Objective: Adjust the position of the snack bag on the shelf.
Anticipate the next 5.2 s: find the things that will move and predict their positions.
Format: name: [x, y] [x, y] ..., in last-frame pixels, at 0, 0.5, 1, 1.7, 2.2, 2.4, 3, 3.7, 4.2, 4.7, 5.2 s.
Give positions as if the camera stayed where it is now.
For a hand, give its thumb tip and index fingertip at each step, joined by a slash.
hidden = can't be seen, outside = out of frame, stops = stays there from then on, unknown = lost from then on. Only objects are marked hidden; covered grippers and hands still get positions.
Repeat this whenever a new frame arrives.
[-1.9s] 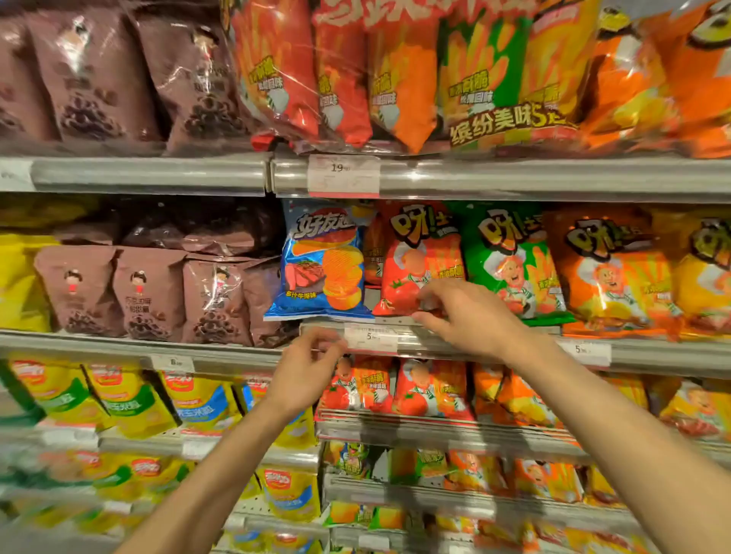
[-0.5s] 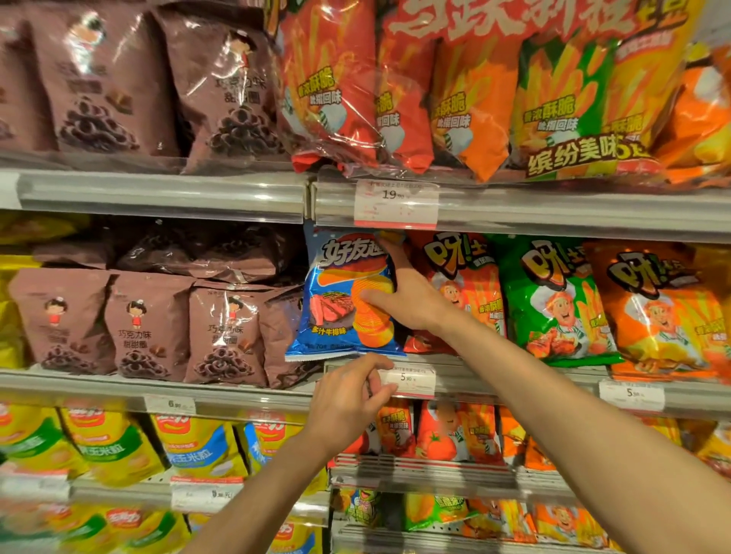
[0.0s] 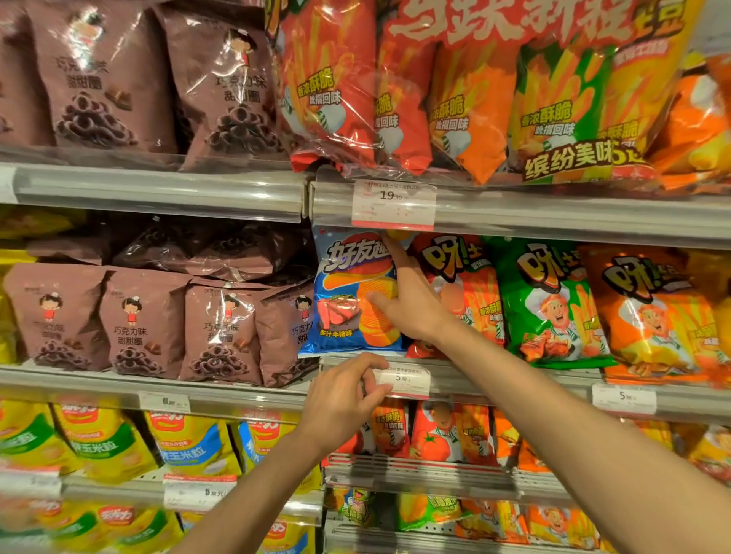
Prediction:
red tomato potato stick bag: [459, 288] [459, 288] [446, 296] [448, 298] [440, 294] stops
left hand: [390, 383]/[387, 367] [391, 382]/[387, 362] [397, 381]/[393, 361] [396, 380]/[394, 359] [394, 379]/[391, 357] [392, 381]/[389, 357] [390, 388]/[387, 366] [398, 470]/[385, 421] [571, 486]/[536, 439] [614, 422]/[606, 393] [616, 410]/[597, 383]
right hand: [368, 292]/[385, 235] [401, 290]/[415, 249] [424, 321]/[443, 281] [438, 295]/[473, 279] [427, 299]/[473, 252] [430, 299]/[474, 252] [439, 321]/[483, 280] [494, 493]/[514, 447] [724, 503]/[712, 455] [726, 433]/[720, 400] [665, 418]/[656, 390]

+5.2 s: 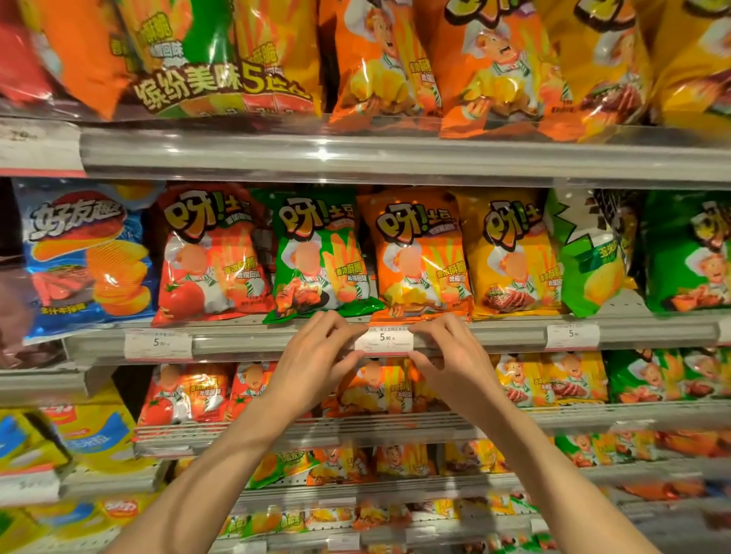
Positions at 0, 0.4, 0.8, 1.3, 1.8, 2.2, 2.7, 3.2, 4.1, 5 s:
left hand: [362, 351]/[361, 328] [360, 347]/[363, 324] [360, 345]/[364, 322] [360, 343]/[363, 321] [360, 345]/[363, 322] [362, 350]/[365, 329] [372, 354]/[376, 330] [373, 347]/[377, 326] [372, 347]/[374, 322] [376, 443]/[366, 405]
right hand: [413, 353]/[411, 329] [381, 264]/[387, 245] [322, 245]/[356, 205] [322, 245]/[355, 197] [329, 239]/[352, 199] [390, 231]/[398, 214] [436, 255]/[461, 220] [427, 252]/[448, 209] [414, 349]/[417, 325] [475, 447]/[493, 412]

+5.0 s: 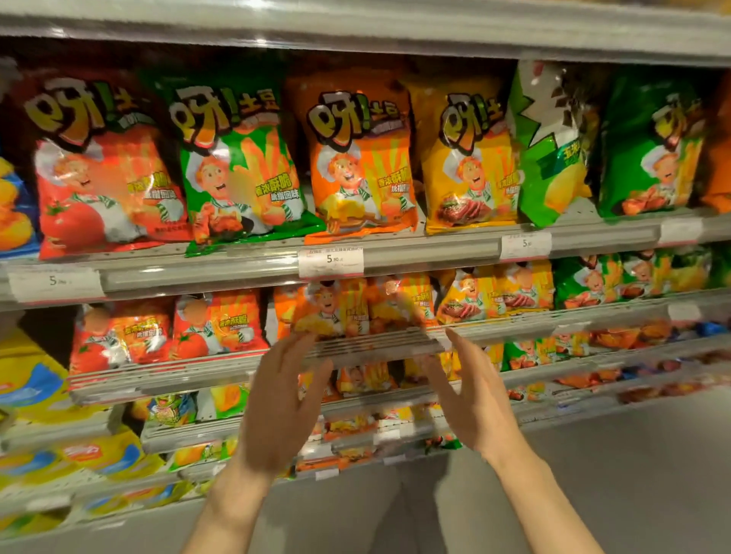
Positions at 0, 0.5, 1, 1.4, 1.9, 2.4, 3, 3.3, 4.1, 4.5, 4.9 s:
green and white corn chip bag: [552, 143] [552, 143] [552, 143] [552, 143] [552, 143] [574, 148] [599, 144] [599, 144] [599, 144] [599, 144] [582, 150]
left hand: [328, 365]/[317, 330] [489, 334]/[462, 317] [524, 255]/[511, 237] [507, 259]/[504, 240] [507, 259]/[504, 237] [505, 260]/[504, 235] [507, 258]/[507, 235] [507, 259]/[507, 235] [511, 257]/[509, 234] [509, 258]/[506, 237] [520, 256]/[519, 234]
right hand: [428, 359]/[447, 326] [592, 337]/[584, 311] [616, 260]/[600, 243] [552, 249]/[549, 233] [606, 162]/[607, 141] [577, 157]/[620, 120] [549, 164]/[551, 123] [500, 151]/[506, 108] [492, 153]/[500, 106] [523, 164]/[521, 118] [626, 175]/[621, 159]

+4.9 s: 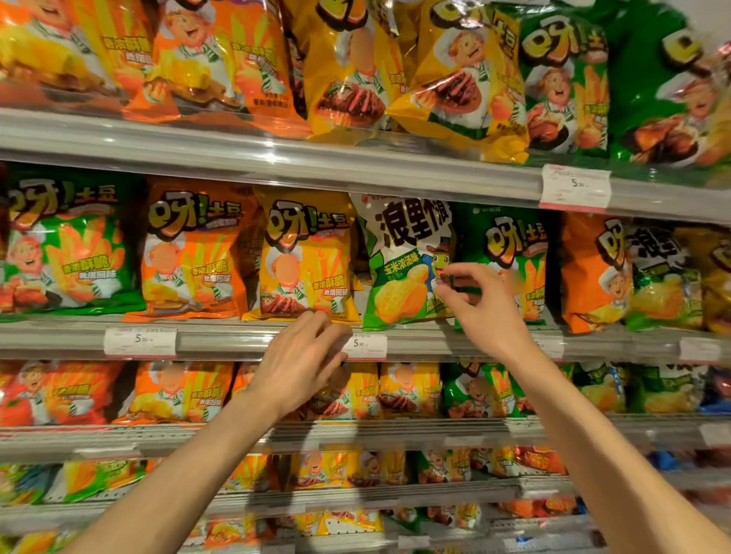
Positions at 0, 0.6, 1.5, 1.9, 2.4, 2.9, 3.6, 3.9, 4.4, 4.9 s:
left hand: [344, 356]/[343, 333] [347, 357]/[347, 334] [345, 355]/[345, 335] [344, 357]/[344, 334] [343, 373]/[339, 343] [341, 452]/[330, 413] [536, 405]/[520, 371] [544, 365]/[535, 342] [526, 359]/[525, 335] [527, 360]/[523, 336]
right hand: [438, 287]/[441, 271] [409, 267]/[455, 226] [398, 283]/[437, 228] [395, 285]/[438, 230] [396, 348]/[433, 311] [441, 479]/[455, 441] [619, 426]/[609, 398] [617, 378]/[610, 354] [567, 357]/[565, 339] [549, 279]/[555, 242]

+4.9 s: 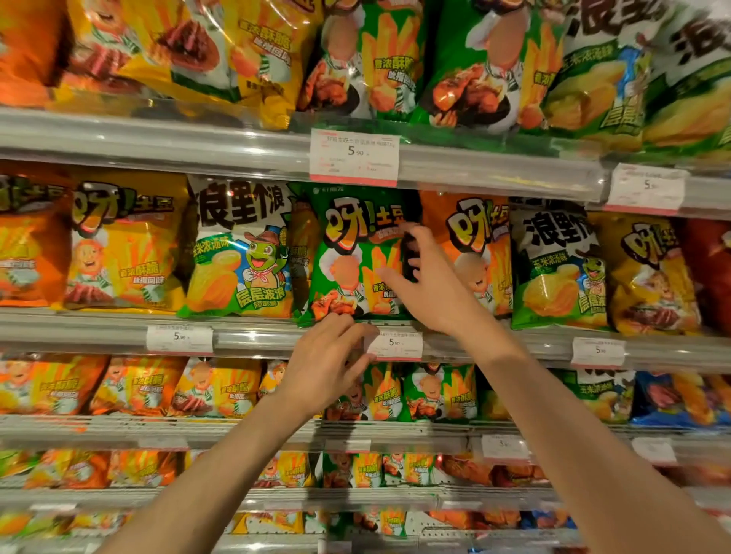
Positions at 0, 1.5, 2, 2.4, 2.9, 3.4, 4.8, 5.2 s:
left hand: [371, 359]/[371, 332] [387, 359]/[382, 335] [386, 358]/[381, 334] [386, 358]/[381, 334] [386, 359]/[381, 334] [388, 358]/[381, 334] [440, 447]/[416, 406] [574, 436]/[532, 396]
right hand: [378, 267]/[399, 226] [504, 261]/[525, 241] [479, 247]/[515, 226] [462, 260]/[500, 247] [475, 261]/[501, 208] [473, 263]/[508, 208] [535, 461]/[539, 426] [692, 458]/[672, 421]

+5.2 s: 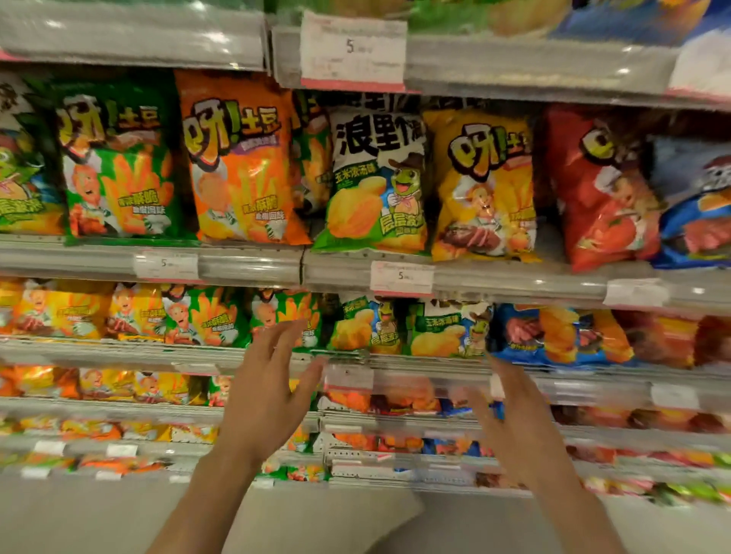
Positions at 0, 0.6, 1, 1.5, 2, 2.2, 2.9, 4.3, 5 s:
left hand: [320, 360]/[305, 321] [374, 294]/[374, 264] [375, 291]/[374, 265] [376, 294]/[378, 264] [376, 297]/[379, 264] [375, 297]/[378, 265] [389, 292]/[390, 262] [387, 292]/[386, 261] [387, 293]/[381, 267]
right hand: [469, 389]/[489, 354] [454, 301]/[453, 271] [443, 264]/[443, 238] [381, 192]/[411, 128] [374, 197]/[410, 124] [374, 194]/[408, 123] [487, 209]/[533, 149] [494, 205]/[543, 131] [482, 273]/[524, 222]

